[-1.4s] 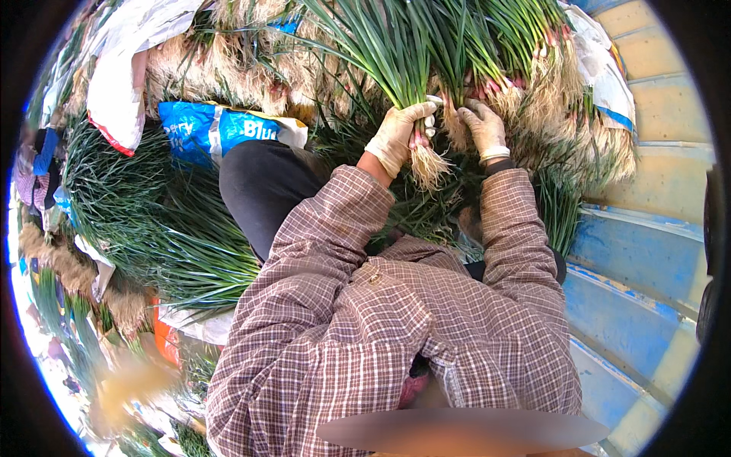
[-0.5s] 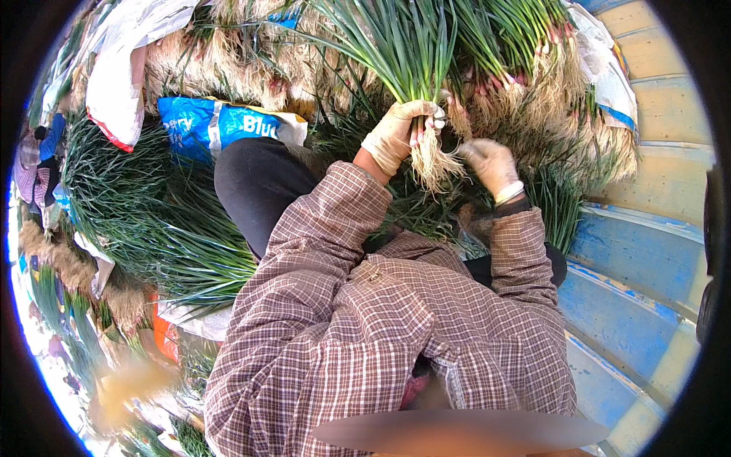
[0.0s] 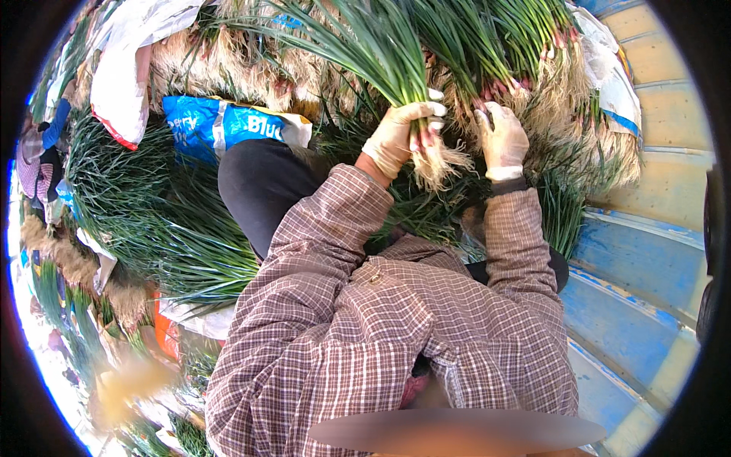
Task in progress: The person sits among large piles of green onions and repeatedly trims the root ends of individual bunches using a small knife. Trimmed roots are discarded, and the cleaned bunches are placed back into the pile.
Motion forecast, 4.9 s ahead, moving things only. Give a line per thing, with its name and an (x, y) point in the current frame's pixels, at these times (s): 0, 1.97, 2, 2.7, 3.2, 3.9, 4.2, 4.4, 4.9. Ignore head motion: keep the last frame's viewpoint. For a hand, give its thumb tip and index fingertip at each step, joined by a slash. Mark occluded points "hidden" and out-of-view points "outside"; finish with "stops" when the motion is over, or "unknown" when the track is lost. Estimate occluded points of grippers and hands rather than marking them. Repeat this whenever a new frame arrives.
bunch of green onions: (402, 75) (405, 85) (405, 85) (405, 85) (426, 95) (399, 75) (410, 77) (409, 75) (434, 82)
green onion with roots: hidden (467, 76) (467, 76) (470, 90) (484, 85) hidden hidden hidden hidden
green onion with roots: hidden hidden hidden hidden hidden hidden (485, 47) (487, 46) (469, 54)
left hand: (430, 104)/(437, 95) (435, 112)/(440, 116) (434, 112)/(439, 114) (426, 114)/(430, 114) (442, 134)/(449, 135) (424, 103)/(433, 105) (438, 105)/(446, 102) (438, 106)/(446, 105) (466, 112)/(471, 122)
right hand: (479, 108)/(488, 105) (459, 137)/(462, 123) (461, 136)/(467, 125) (462, 132)/(467, 132) (466, 115)/(457, 131) (578, 261)/(582, 260) (559, 166)/(562, 153) (516, 87)/(519, 83) (482, 142)/(481, 121)

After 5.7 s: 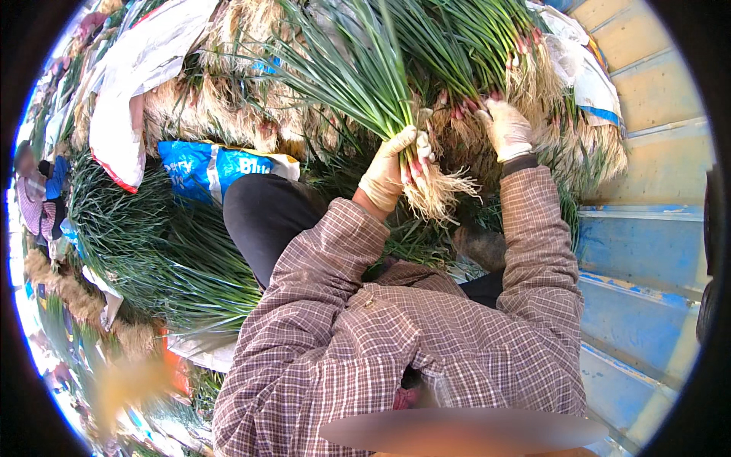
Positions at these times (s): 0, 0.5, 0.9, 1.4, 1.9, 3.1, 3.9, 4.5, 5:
bunch of green onions: (385, 109) (400, 108) (408, 110) (388, 110) (395, 113) (381, 108) (395, 110) (406, 112) (393, 107)
green onion with roots: (457, 71) (440, 87) hidden hidden hidden hidden hidden hidden hidden
green onion with roots: hidden hidden hidden hidden hidden (448, 75) (445, 77) (425, 99) hidden
left hand: (412, 133)/(424, 119) (429, 127)/(437, 131) (431, 138)/(441, 142) (411, 126)/(420, 130) (424, 135)/(431, 138) (402, 124)/(413, 122) (421, 125)/(431, 122) (420, 132)/(433, 132) (411, 127)/(422, 128)
right hand: (484, 107)/(490, 97) (465, 144)/(458, 133) (433, 117)/(430, 124) (573, 185)/(568, 181) (472, 164)/(468, 149) (579, 209)/(576, 207) (476, 114)/(479, 110) (445, 110)/(444, 104) (474, 175)/(476, 169)

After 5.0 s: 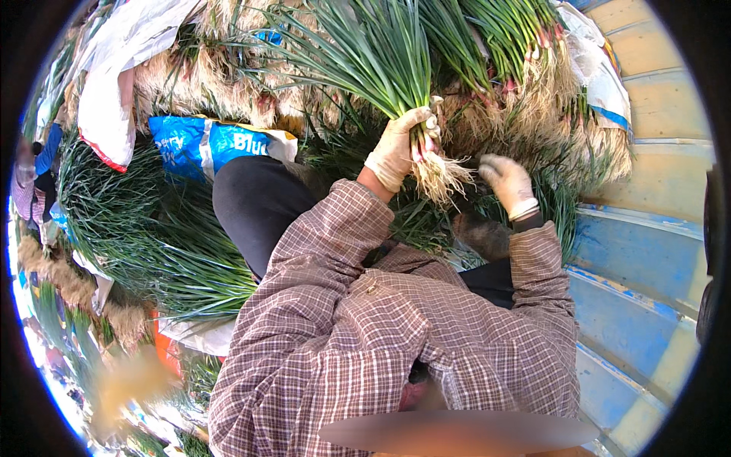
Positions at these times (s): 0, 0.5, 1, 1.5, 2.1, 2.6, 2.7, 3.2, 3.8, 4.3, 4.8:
bunch of green onions: (404, 87) (412, 90) (399, 89) (401, 92) (400, 90) (393, 91) (391, 89) (381, 88) (392, 90) (411, 83) (407, 90)
long thin green onion: hidden hidden (469, 56) (476, 68) (539, 127) hidden hidden hidden hidden hidden hidden
thin green onion: hidden hidden hidden hidden (510, 114) (510, 114) (510, 114) (530, 183) hidden hidden hidden
green onion with roots: hidden hidden hidden hidden hidden hidden hidden (491, 60) (494, 54) (432, 80) hidden
left hand: (422, 110)/(433, 112) (434, 113)/(445, 104) (419, 113)/(430, 112) (423, 114)/(435, 110) (418, 112)/(428, 108) (412, 110)/(420, 113) (412, 109)/(420, 111) (402, 109)/(414, 105) (414, 109)/(423, 105) (429, 97)/(443, 99) (429, 113)/(438, 119)
right hand: (481, 164)/(484, 158) (478, 123)/(482, 113) (491, 156)/(490, 146) (516, 121)/(514, 111) (590, 201)/(584, 188) (567, 239)/(569, 230) (536, 192)/(542, 178) (525, 228)/(523, 218) (522, 87)/(520, 82) (449, 142)/(450, 124) (457, 110)/(460, 97)

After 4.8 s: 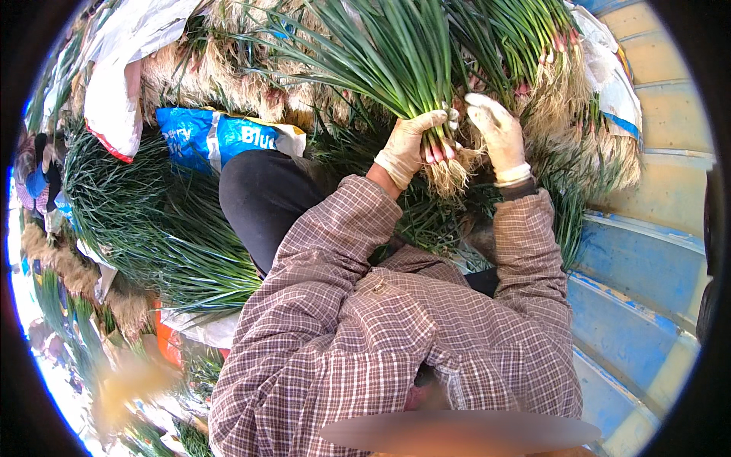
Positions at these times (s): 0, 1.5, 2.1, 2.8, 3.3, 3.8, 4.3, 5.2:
bunch of green onions: (419, 89) (398, 85) (392, 72) (390, 72) (422, 79) (413, 81) (409, 87) (406, 85)
green onion with roots: hidden hidden hidden (521, 29) (442, 65) hidden hidden hidden
left hand: (440, 114)/(450, 120) (410, 107)/(425, 106) (401, 101)/(418, 90) (405, 105)/(420, 95) (436, 105)/(450, 96) (422, 108)/(447, 102) (421, 118)/(440, 106) (419, 110)/(435, 100)
right hand: (469, 111)/(473, 98) (456, 110)/(445, 111) (451, 100)/(440, 97) (514, 65)/(512, 65) (465, 114)/(464, 109) (576, 268)/(578, 267) (447, 87)/(436, 87) (530, 68)/(528, 59)

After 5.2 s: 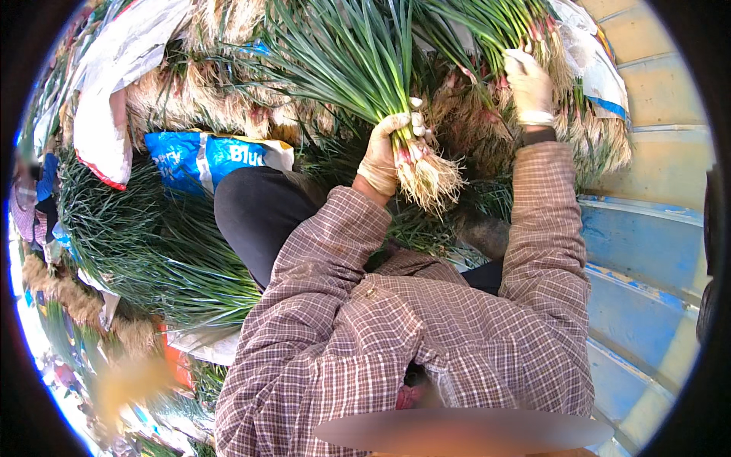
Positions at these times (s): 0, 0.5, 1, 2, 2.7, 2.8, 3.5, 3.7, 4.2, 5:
bunch of green onions: (385, 91) (386, 89) (384, 90) (404, 95) (405, 100) (408, 103) (384, 81) (381, 79) (429, 23) (430, 31)
few green onions with roots: (485, 32) (456, 44) (465, 65) (440, 93) hidden hidden hidden hidden hidden hidden
dark green onion leaf: hidden hidden hidden hidden (452, 55) (452, 55) (454, 67) (560, 131) hidden hidden
left hand: (400, 115)/(416, 102) (403, 114)/(417, 101) (402, 113)/(418, 101) (419, 123)/(435, 108) (434, 126)/(442, 131) (437, 127)/(446, 133) (403, 111)/(414, 95) (401, 110)/(413, 92) (455, 54)/(469, 60) (458, 55)/(473, 56)
right hand: (509, 60)/(506, 51) (477, 59)/(483, 56) (487, 108)/(497, 105) (592, 221)/(587, 222) (461, 116)/(446, 122) (471, 123)/(453, 131) (477, 103)/(480, 91) (566, 192)/(571, 182) (549, 58)/(551, 42) (506, 65)/(503, 63)

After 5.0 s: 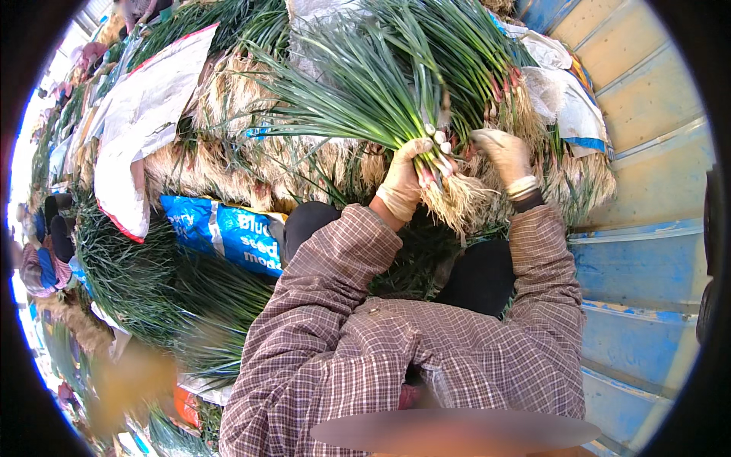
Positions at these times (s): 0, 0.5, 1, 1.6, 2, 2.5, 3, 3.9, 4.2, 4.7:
bunch of green onions: (397, 117) (387, 119) (386, 119) (359, 121) (365, 133) (366, 161) (385, 188) (375, 179) (388, 181) (386, 184)
green onion with roots: hidden hidden hidden hidden (462, 103) (457, 129) (423, 165) hidden hidden hidden
green onion with roots: hidden hidden hidden hidden hidden hidden hidden (460, 132) (421, 167) (416, 165)
left hand: (423, 137)/(438, 134) (421, 138)/(430, 144) (406, 141)/(420, 134) (378, 148)/(387, 134) (380, 162)/(391, 150) (381, 194)/(403, 177) (402, 219)/(418, 205) (393, 209)/(414, 194) (405, 208)/(422, 195) (401, 210)/(414, 204)
right hand: (473, 132)/(473, 129) (500, 150)/(489, 159) (451, 122)/(464, 117) (418, 159)/(422, 143) (472, 136)/(474, 127) (467, 168)/(476, 158) (440, 194)/(436, 182) (469, 176)/(476, 170) (436, 233)/(433, 228) (441, 184)/(432, 186)

